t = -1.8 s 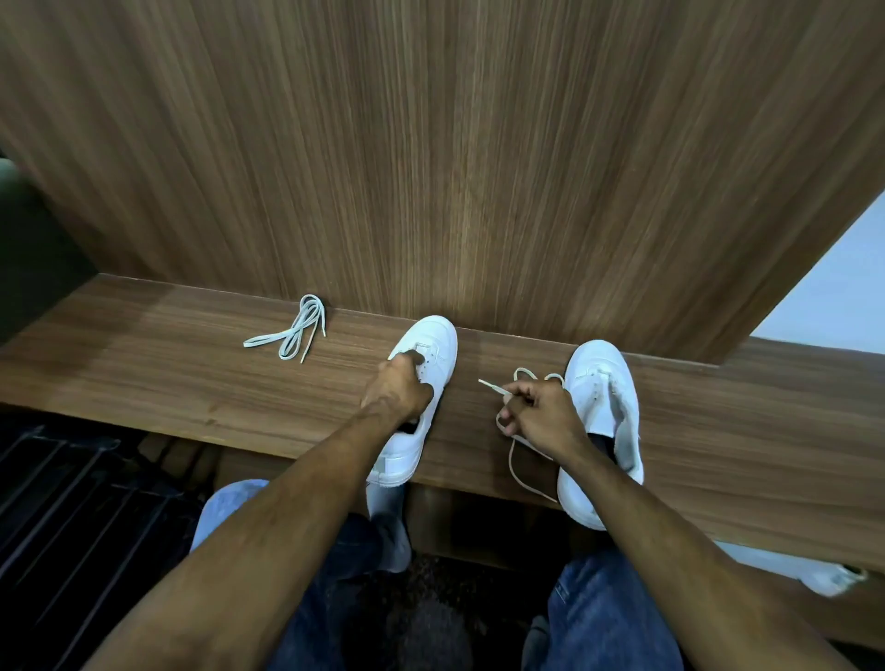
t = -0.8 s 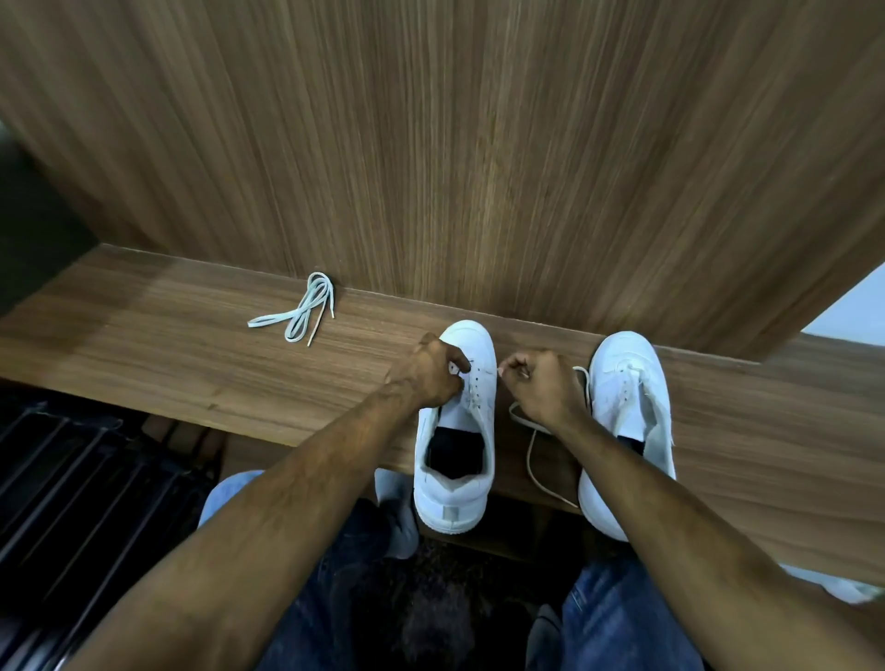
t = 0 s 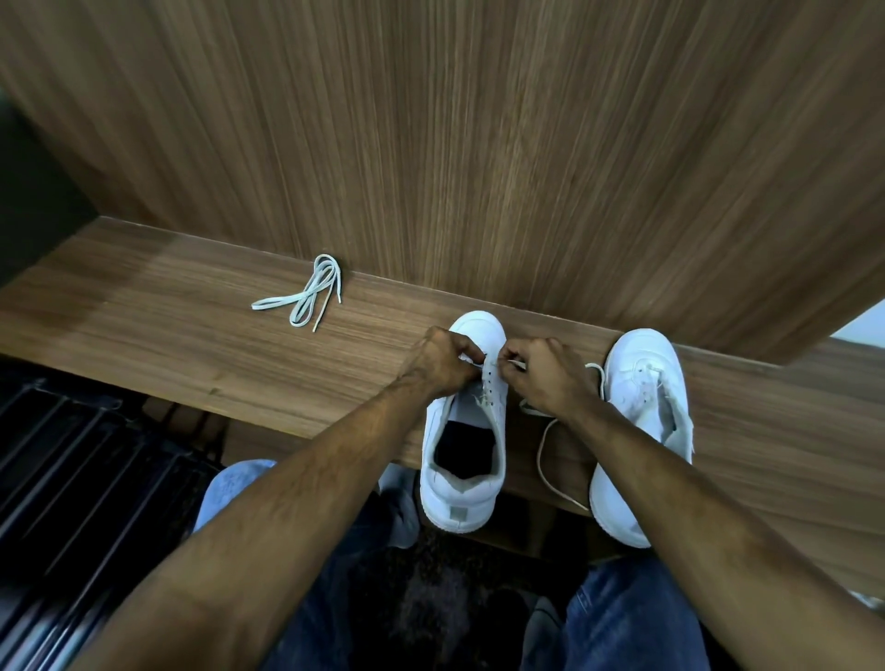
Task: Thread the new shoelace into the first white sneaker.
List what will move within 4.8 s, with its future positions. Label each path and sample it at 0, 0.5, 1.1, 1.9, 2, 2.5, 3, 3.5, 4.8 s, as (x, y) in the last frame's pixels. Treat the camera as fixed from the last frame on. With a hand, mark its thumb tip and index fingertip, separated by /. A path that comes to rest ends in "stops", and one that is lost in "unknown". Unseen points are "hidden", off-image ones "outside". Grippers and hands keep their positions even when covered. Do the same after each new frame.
white shoelace: (553, 422) (572, 402) (574, 393) (569, 394) (568, 394) (568, 393) (570, 392) (567, 390) (472, 368)
left hand: (477, 374)/(486, 365) (478, 354)/(478, 357) (470, 379)/(465, 353) (447, 368)/(459, 372) (453, 360)/(458, 367) (416, 330)/(434, 328) (397, 304)/(397, 292) (448, 336)/(453, 348) (443, 315)/(452, 334)
right hand: (505, 363)/(500, 365) (498, 358)/(493, 359) (483, 358)/(480, 359) (471, 361)/(471, 368) (469, 358)/(466, 362) (463, 369)/(478, 349) (461, 377)/(477, 353) (459, 378)/(476, 353) (459, 385)/(475, 360)

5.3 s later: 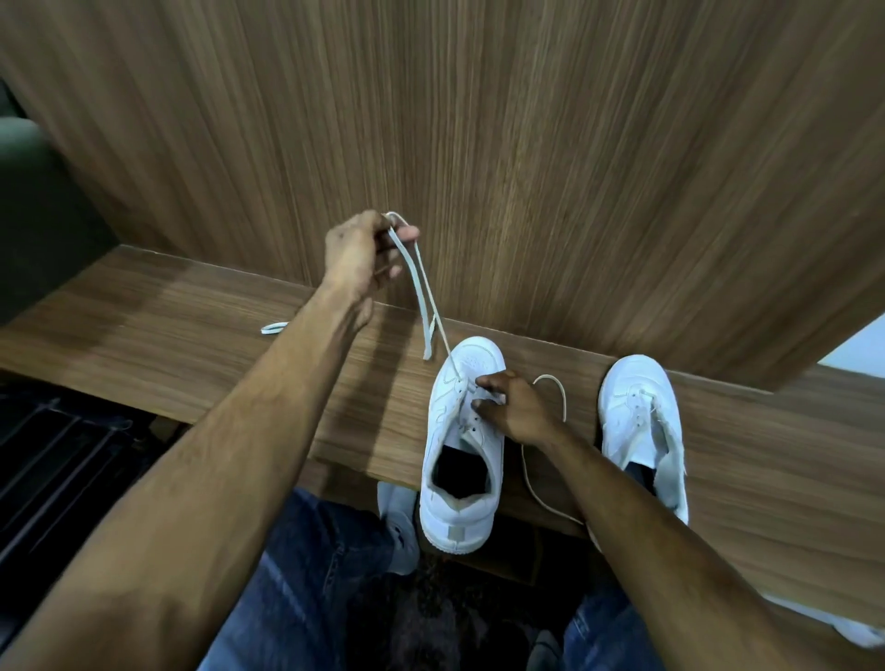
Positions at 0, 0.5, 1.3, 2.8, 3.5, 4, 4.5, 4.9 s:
white shoelace: (451, 360) (447, 367) (496, 313) (497, 384) (486, 385) (468, 386) (466, 386) (461, 384)
left hand: (386, 227)/(401, 222) (377, 217)/(385, 205) (500, 153)/(522, 142) (490, 381)/(485, 390) (463, 402)/(460, 395) (440, 402)/(462, 394) (447, 402)/(457, 401) (446, 385)/(442, 383)
right hand: (472, 401)/(476, 382) (515, 412)/(508, 400) (547, 190)/(536, 164) (507, 383)/(502, 388) (500, 389)/(488, 389) (476, 391)/(473, 395) (471, 392)/(465, 397) (462, 398)/(470, 385)

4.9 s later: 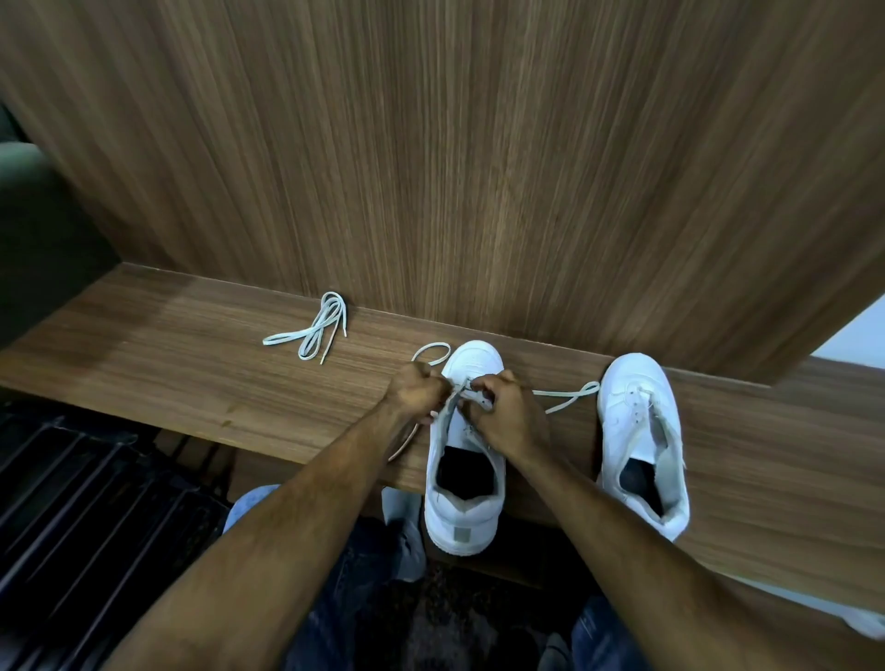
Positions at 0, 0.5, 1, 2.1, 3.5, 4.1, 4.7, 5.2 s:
white shoelace: (460, 387) (426, 371) (445, 371) (433, 363) (412, 406) (424, 372) (445, 370) (461, 372)
left hand: (446, 389)/(442, 387) (386, 301)/(386, 292) (458, 390)/(450, 405) (452, 392)/(455, 404) (443, 345)/(450, 355) (478, 303)/(479, 304) (432, 329)/(429, 337) (425, 348)/(411, 360)
right hand: (462, 401)/(469, 388) (466, 417)/(486, 417) (469, 426)/(484, 418) (467, 432)/(482, 418) (465, 437)/(477, 428) (523, 317)/(523, 329) (531, 373)/(545, 340) (559, 365)/(550, 373)

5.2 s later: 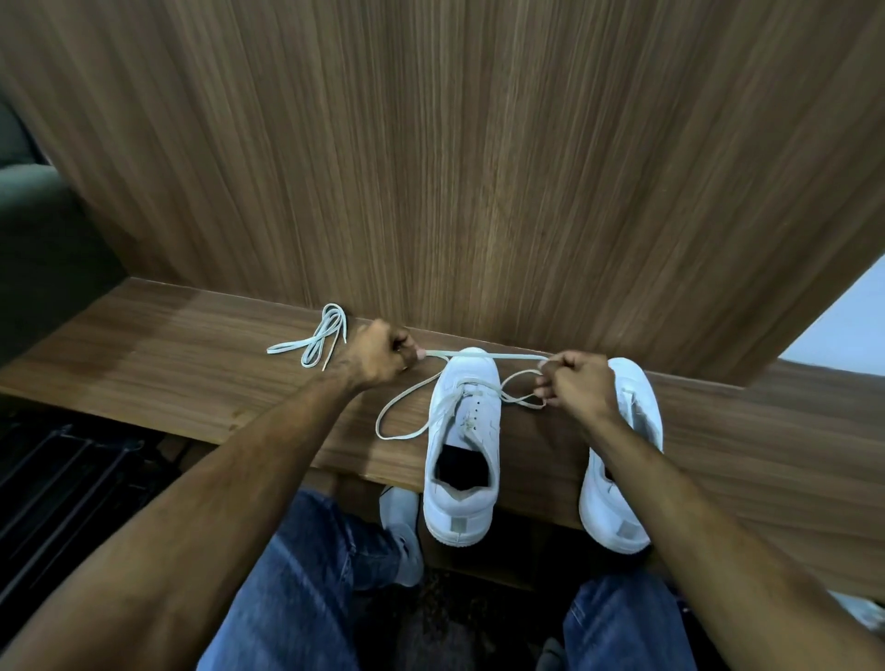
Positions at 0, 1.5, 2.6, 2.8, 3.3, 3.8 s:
white shoelace: (456, 374) (436, 359) (427, 375) stops
left hand: (423, 351)/(410, 363) (321, 223)/(324, 222) (471, 394)/(474, 397) (470, 390)/(468, 390) (472, 395)/(473, 395) (475, 396)/(471, 397)
right hand: (547, 366)/(539, 373) (504, 416)/(496, 409) (510, 422)/(482, 417) (501, 418)/(482, 416) (506, 423)/(480, 414) (503, 419)/(480, 406)

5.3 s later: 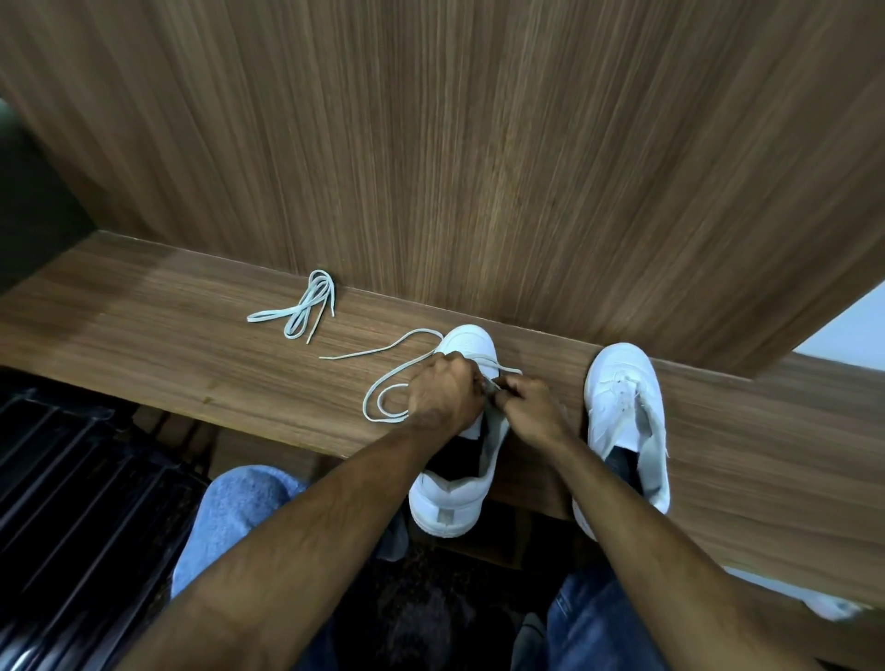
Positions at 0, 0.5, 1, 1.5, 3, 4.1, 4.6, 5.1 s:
white shoelace: (416, 360) (415, 361) (427, 357) (492, 371) (499, 364) (498, 379) (475, 381) (500, 389)
left hand: (477, 378)/(474, 373) (472, 384)/(472, 376) (466, 379)/(471, 374) (462, 381)/(436, 362) (448, 384)/(440, 388) (444, 380)/(441, 386) (434, 375)/(431, 376) (427, 361)/(419, 355)
right hand: (488, 388)/(480, 398) (504, 391)/(485, 392) (492, 385)/(480, 384) (652, 268)/(642, 261) (540, 337)/(531, 332) (548, 365)/(534, 362) (508, 389)/(505, 397) (526, 386)/(512, 384)

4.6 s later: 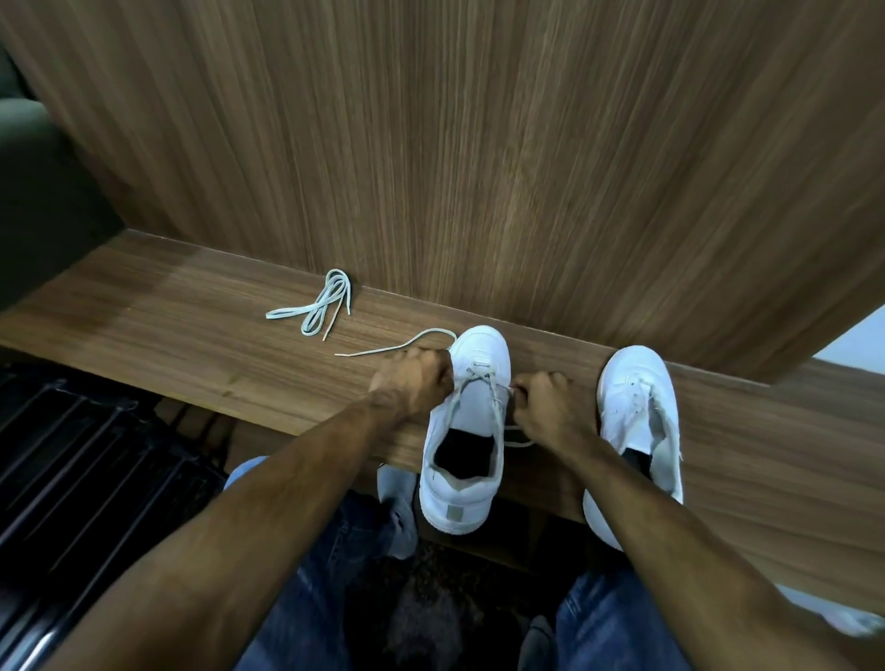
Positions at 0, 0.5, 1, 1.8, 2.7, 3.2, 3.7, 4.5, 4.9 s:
white shoelace: (487, 380) (511, 389) (520, 365) (504, 366) (485, 379) (455, 374) (445, 377) (428, 342) (421, 354)
left hand: (446, 374)/(443, 374) (439, 359)/(432, 353) (550, 372)/(562, 392) (465, 367)/(466, 381) (464, 383)/(452, 407) (437, 388)/(443, 406) (445, 388)/(454, 395) (363, 266)/(375, 265) (441, 386)/(443, 381)
right hand: (519, 388)/(516, 396) (538, 385)/(524, 383) (577, 317)/(574, 295) (572, 359)/(561, 362) (502, 378)/(502, 389) (480, 384)/(473, 384) (472, 392)/(466, 396) (459, 426)/(481, 420) (463, 423)/(482, 423)

